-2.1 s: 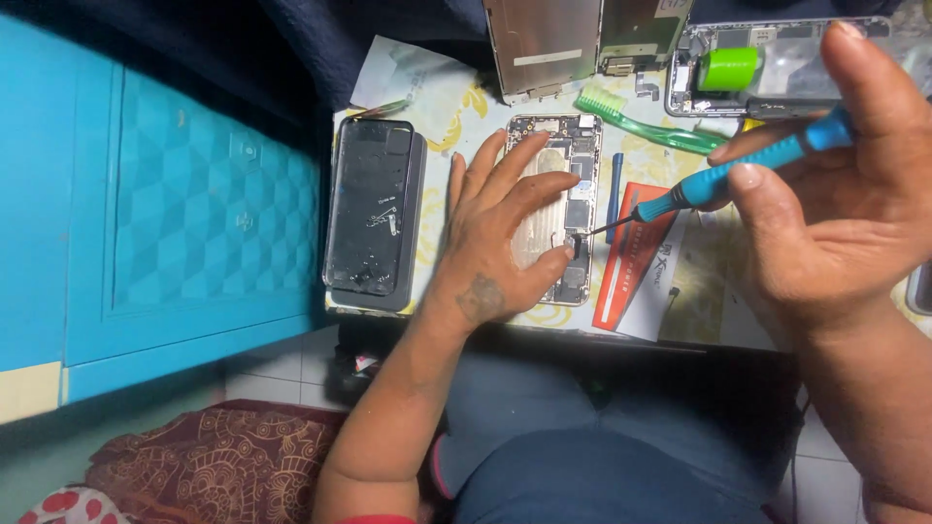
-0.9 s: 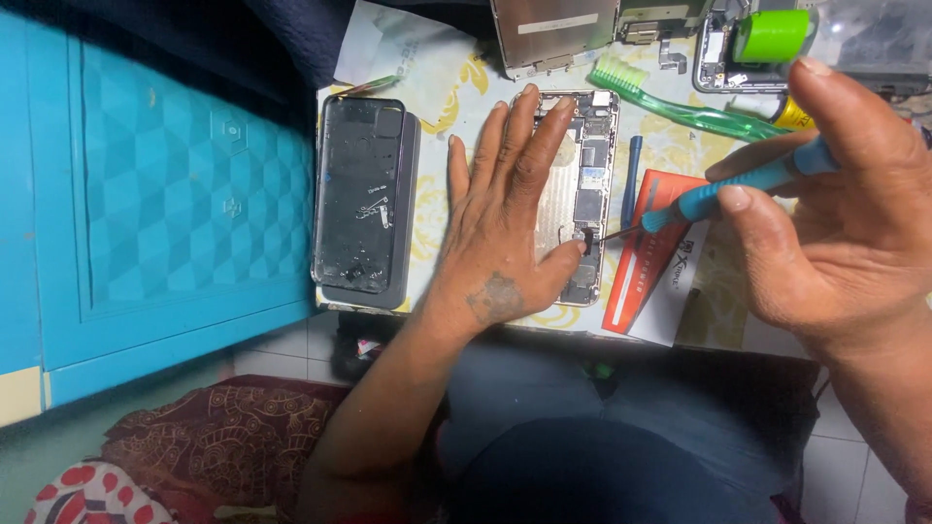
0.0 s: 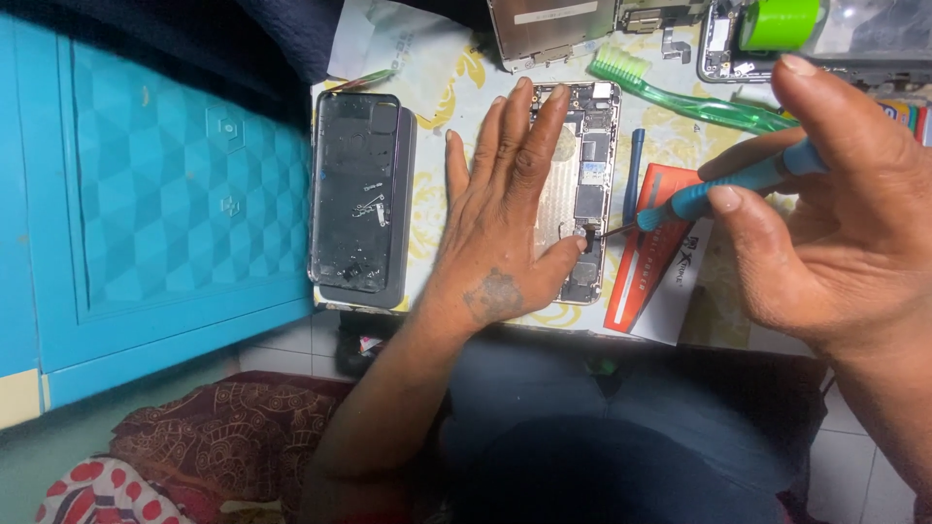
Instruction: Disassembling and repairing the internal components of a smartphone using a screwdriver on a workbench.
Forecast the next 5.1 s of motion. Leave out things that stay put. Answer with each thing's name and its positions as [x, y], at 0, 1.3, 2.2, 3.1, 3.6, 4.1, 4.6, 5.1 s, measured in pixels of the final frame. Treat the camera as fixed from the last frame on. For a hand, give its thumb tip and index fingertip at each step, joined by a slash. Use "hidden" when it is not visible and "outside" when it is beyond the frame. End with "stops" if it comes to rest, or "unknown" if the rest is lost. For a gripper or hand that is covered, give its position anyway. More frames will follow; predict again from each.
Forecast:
blue precision screwdriver: [717, 192] [699, 199] [700, 200] [695, 209] [655, 226] [628, 230] stops
right hand: [729, 194]/[796, 77] [728, 199]/[773, 89] [728, 196]/[769, 90] [714, 213]/[716, 130] [694, 233]/[645, 161] [685, 238]/[624, 182] [667, 234]/[610, 181] [652, 228]/[607, 189]

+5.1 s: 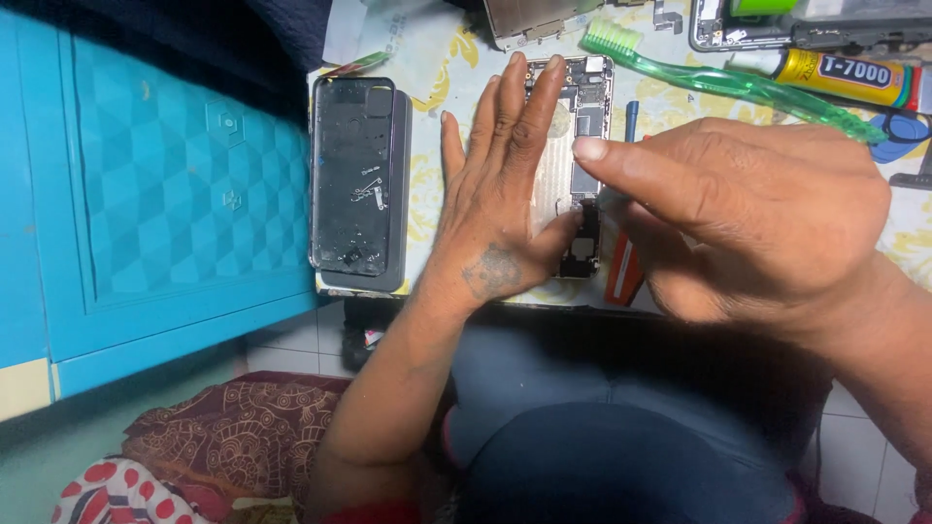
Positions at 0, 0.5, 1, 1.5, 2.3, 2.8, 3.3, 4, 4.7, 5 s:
blue precision screwdriver: [609, 195] [657, 155] [651, 164] [657, 157] [657, 166] [665, 170] hidden hidden hidden hidden
left hand: [570, 223]/[551, 74] [571, 223]/[553, 74] [588, 216]/[559, 73] [591, 217]/[564, 68] [586, 225]/[566, 72] [586, 221]/[568, 68] [586, 226]/[569, 70] [588, 218]/[572, 69] [610, 226]/[575, 72] [606, 220]/[578, 69]
right hand: [639, 190]/[589, 148] [627, 182]/[580, 146] [613, 188]/[574, 161] [638, 210]/[587, 150] [653, 249]/[579, 163] [670, 238]/[595, 168] [650, 220]/[597, 162] [638, 237]/[591, 162] [645, 272]/[578, 178] [686, 255]/[590, 155]

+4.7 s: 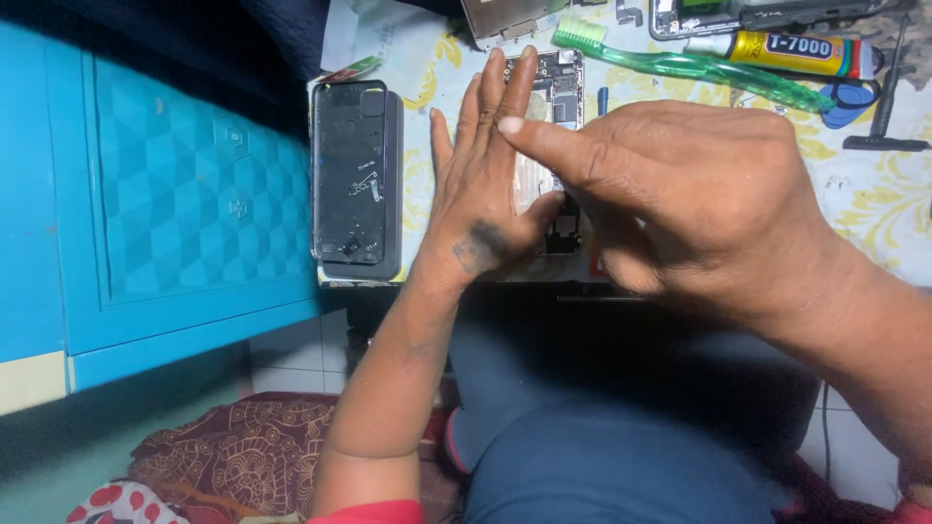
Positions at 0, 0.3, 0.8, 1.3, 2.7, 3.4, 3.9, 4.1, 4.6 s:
left hand: [577, 206]/[529, 67] [573, 202]/[532, 65] [566, 210]/[531, 63] [558, 203]/[534, 60] [558, 201]/[524, 67] [562, 202]/[534, 62] [581, 197]/[531, 67] [563, 201]/[539, 64] [557, 200]/[534, 60]
right hand: [591, 216]/[519, 127] [626, 200]/[525, 105] [608, 200]/[538, 112] [616, 182]/[544, 104] [628, 190]/[530, 61] [605, 166]/[535, 82] [609, 170]/[540, 58] [616, 170]/[543, 88] [634, 163]/[576, 52]

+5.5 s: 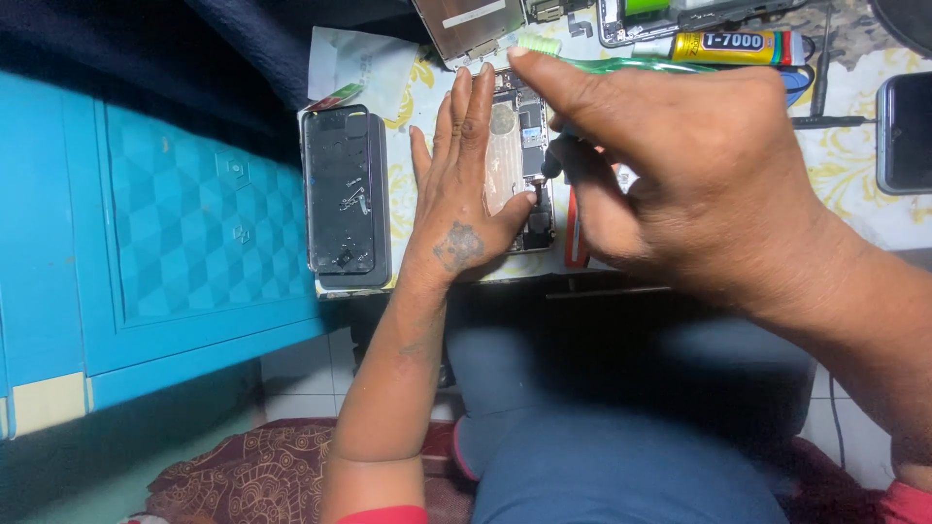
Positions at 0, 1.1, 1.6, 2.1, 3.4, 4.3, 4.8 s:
blue precision screwdriver: [553, 163] [664, 82] [654, 82] [651, 81] [656, 85] stops
left hand: [531, 207]/[487, 78] [525, 212]/[512, 90] [539, 192]/[530, 164] [532, 180]/[528, 167] stops
right hand: [597, 170]/[526, 51] [730, 58]/outside [719, 49]/outside [716, 44]/outside [722, 48]/outside [732, 52]/outside [730, 53]/outside

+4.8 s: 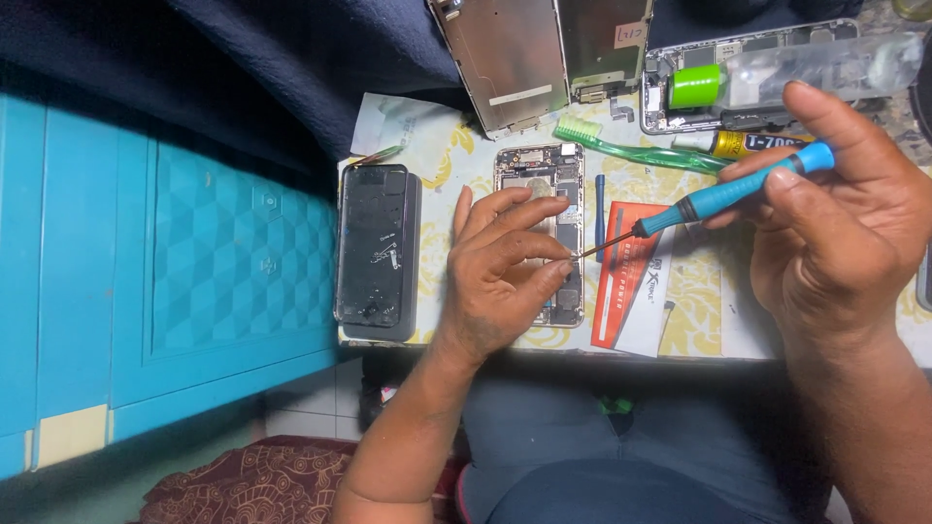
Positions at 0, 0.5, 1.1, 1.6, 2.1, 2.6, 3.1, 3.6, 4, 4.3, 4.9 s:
blue precision screwdriver: [709, 201] [747, 188] [745, 188] [739, 192] [719, 187] [728, 185] [710, 200] stops
dark blue pry tool: [600, 218] [600, 218] [600, 218] [622, 215] [624, 219] [615, 224] stops
left hand: [566, 270]/[565, 265] [574, 270]/[569, 243] [601, 288]/[599, 239] [597, 283]/[605, 244] [591, 278]/[595, 244] [585, 270]/[586, 232] [579, 276]/[584, 246] [584, 289]/[588, 265] [582, 284]/[586, 269] [583, 278]/[585, 269] [579, 276]/[584, 272]
right hand: [783, 183]/[796, 85] [827, 181]/[869, 80] [803, 185]/[842, 114] [793, 191]/[827, 118] [766, 174]/[790, 114] [790, 176]/[819, 96] [781, 166]/[775, 99] [771, 170]/[764, 102] [770, 169]/[766, 101] [770, 170]/[764, 103] [771, 171]/[771, 104]

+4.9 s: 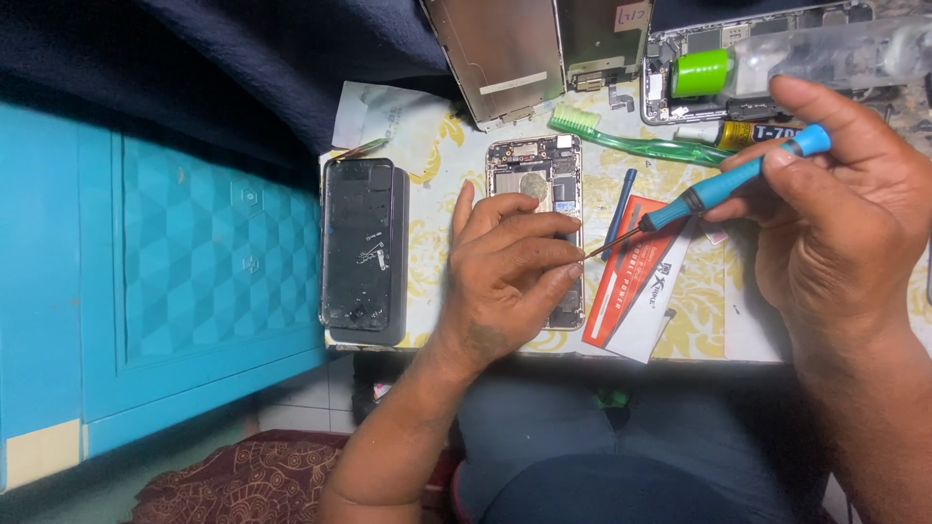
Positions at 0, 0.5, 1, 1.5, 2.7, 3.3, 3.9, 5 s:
blue precision screwdriver: [711, 192] [719, 186] [659, 134] [664, 136] [633, 157] [631, 156] [630, 143] [691, 35]
left hand: [575, 272]/[580, 268] [557, 273]/[553, 271] [515, 262]/[516, 262] [499, 259]/[508, 260] [496, 248]/[508, 251] [490, 239]/[512, 246] [491, 224]/[502, 229] [510, 134]/[524, 152]
right hand: [781, 158]/[783, 84] [806, 155]/[810, 68] [739, 93]/outside [730, 86]/outside [695, 123]/[710, 16] [693, 125]/[710, 15] [694, 119]/[714, 10] outside

